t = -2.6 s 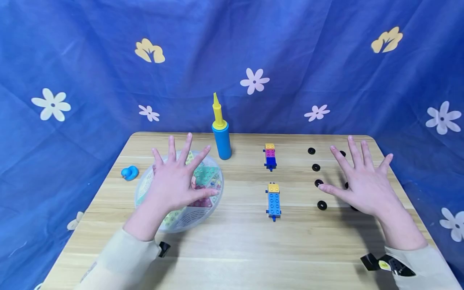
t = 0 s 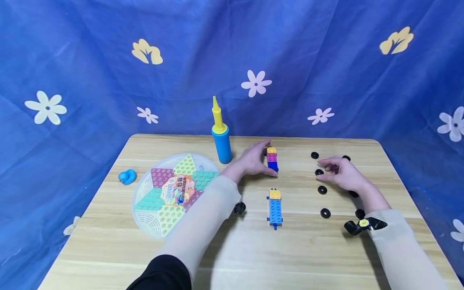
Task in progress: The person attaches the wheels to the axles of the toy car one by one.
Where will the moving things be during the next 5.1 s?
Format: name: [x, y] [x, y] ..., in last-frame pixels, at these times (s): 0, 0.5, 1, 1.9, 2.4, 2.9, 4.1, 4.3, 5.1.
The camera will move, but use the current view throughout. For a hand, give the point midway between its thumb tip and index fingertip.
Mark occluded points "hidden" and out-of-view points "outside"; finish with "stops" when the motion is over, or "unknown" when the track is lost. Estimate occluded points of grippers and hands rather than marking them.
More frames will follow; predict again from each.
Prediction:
yellow, pink and blue block car: [272, 160] [273, 159] [273, 157] [275, 156] [279, 166] [282, 169] [282, 175] stops
black toy wheel: [319, 172] [319, 172] [322, 169] [317, 168] [304, 176] [296, 182] [294, 189] stops
left hand: [262, 155] [263, 158] [263, 156] [268, 157] [272, 167] [275, 169] [274, 175] stops
right hand: [307, 170] [306, 173] [310, 170] [302, 170] [291, 179] [285, 182] [280, 190] stops

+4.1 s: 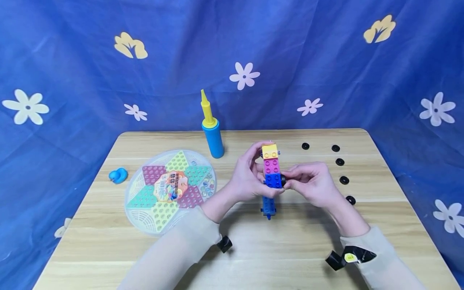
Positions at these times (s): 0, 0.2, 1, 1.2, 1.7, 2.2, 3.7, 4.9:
yellow, pink and blue block car: [272, 167] [273, 168] [273, 169] [274, 169] [276, 172] [277, 173] [263, 169] [256, 169]
black toy wheel: [283, 180] [283, 181] [283, 182] [284, 183] [287, 185] [287, 187] [270, 185] [262, 185]
left hand: [265, 167] [266, 169] [268, 170] [268, 170] [269, 172] [269, 170] [256, 160] [247, 161]
right hand: [271, 181] [271, 183] [274, 182] [273, 180] [273, 188] [275, 189] [287, 163] [292, 145]

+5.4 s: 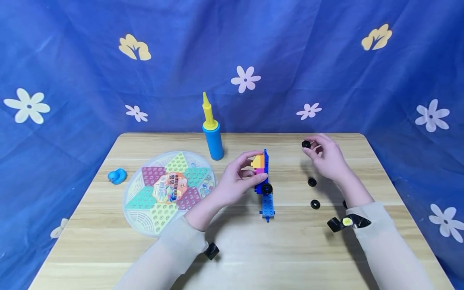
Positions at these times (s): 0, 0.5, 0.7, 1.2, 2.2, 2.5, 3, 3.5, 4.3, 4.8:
yellow, pink and blue block car: [261, 172] [263, 172] [263, 172] [266, 172] [266, 176] [265, 178] [266, 178] [267, 176] [263, 181] [263, 169]
black toy wheel: [306, 144] [298, 153] [292, 157] [279, 163] [276, 167] [275, 169] [276, 170] [278, 171] hidden hidden
left hand: [253, 164] [255, 165] [256, 165] [258, 165] [260, 169] [259, 171] [261, 172] [259, 171] [253, 182] [239, 163]
right hand: [293, 144] [283, 154] [276, 159] [263, 165] [260, 169] [259, 171] [260, 173] [262, 170] [256, 185] [260, 178]

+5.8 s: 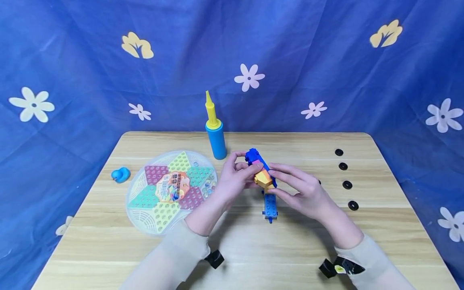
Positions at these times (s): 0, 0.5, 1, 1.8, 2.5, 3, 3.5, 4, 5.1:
black toy wheel: hidden [259, 155] [260, 155] [258, 152] [261, 152] [263, 152] [265, 152] [269, 152] [272, 152]
black toy wheel: [343, 166] [343, 166] [343, 166] [343, 166] [345, 162] [340, 156] [320, 159] [304, 168] [271, 179]
left hand: [244, 159] [241, 156] [241, 155] [240, 155] [243, 155] [246, 156] [248, 156] [252, 156] [255, 155]
right hand: [257, 183] [270, 178] [309, 165] [331, 162] [333, 162] [329, 158] [309, 162] [290, 170] [257, 184]

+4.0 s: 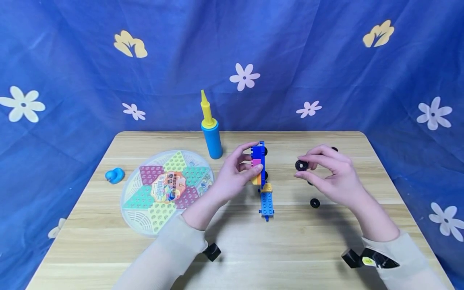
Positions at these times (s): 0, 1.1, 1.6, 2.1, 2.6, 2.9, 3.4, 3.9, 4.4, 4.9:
yellow, pink and blue block car: [258, 164] [261, 163] [263, 164] [263, 163] [264, 163] [260, 162] [255, 166] [252, 167] stops
black toy wheel: [265, 151] [268, 150] [268, 151] [269, 151] [270, 150] [266, 149] [261, 153] [258, 154] stops
black toy wheel: [302, 165] [268, 177] [272, 179] [274, 175] [274, 176] [269, 175] [261, 178] [258, 180] stops
left hand: [248, 155] [251, 154] [253, 154] [254, 153] [254, 153] [250, 152] [244, 156] [241, 157] stops
right hand: [286, 168] [253, 182] [255, 182] [256, 180] [256, 181] [266, 177] [297, 161] [314, 149] [321, 148] [321, 148]

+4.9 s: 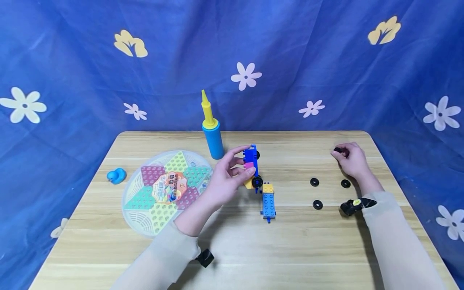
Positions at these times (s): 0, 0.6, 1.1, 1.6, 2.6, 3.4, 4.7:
yellow, pink and blue block car: [251, 167] [257, 171] [262, 172] [265, 173] [269, 174] [270, 174] [273, 175]
black toy wheel: [258, 154] [265, 158] [268, 159] [272, 160] hidden hidden hidden
black toy wheel: [257, 182] [263, 186] [267, 188] [270, 190] [276, 191] [276, 190] [280, 191]
black toy wheel: [339, 150] [334, 145] [313, 150] [297, 158] [282, 166] stops
left hand: [240, 158] [247, 161] [251, 163] [255, 164] [261, 165] [261, 166] [265, 166]
right hand: [324, 148] [319, 143] [297, 150] [279, 159] [263, 167] [263, 169] [268, 164]

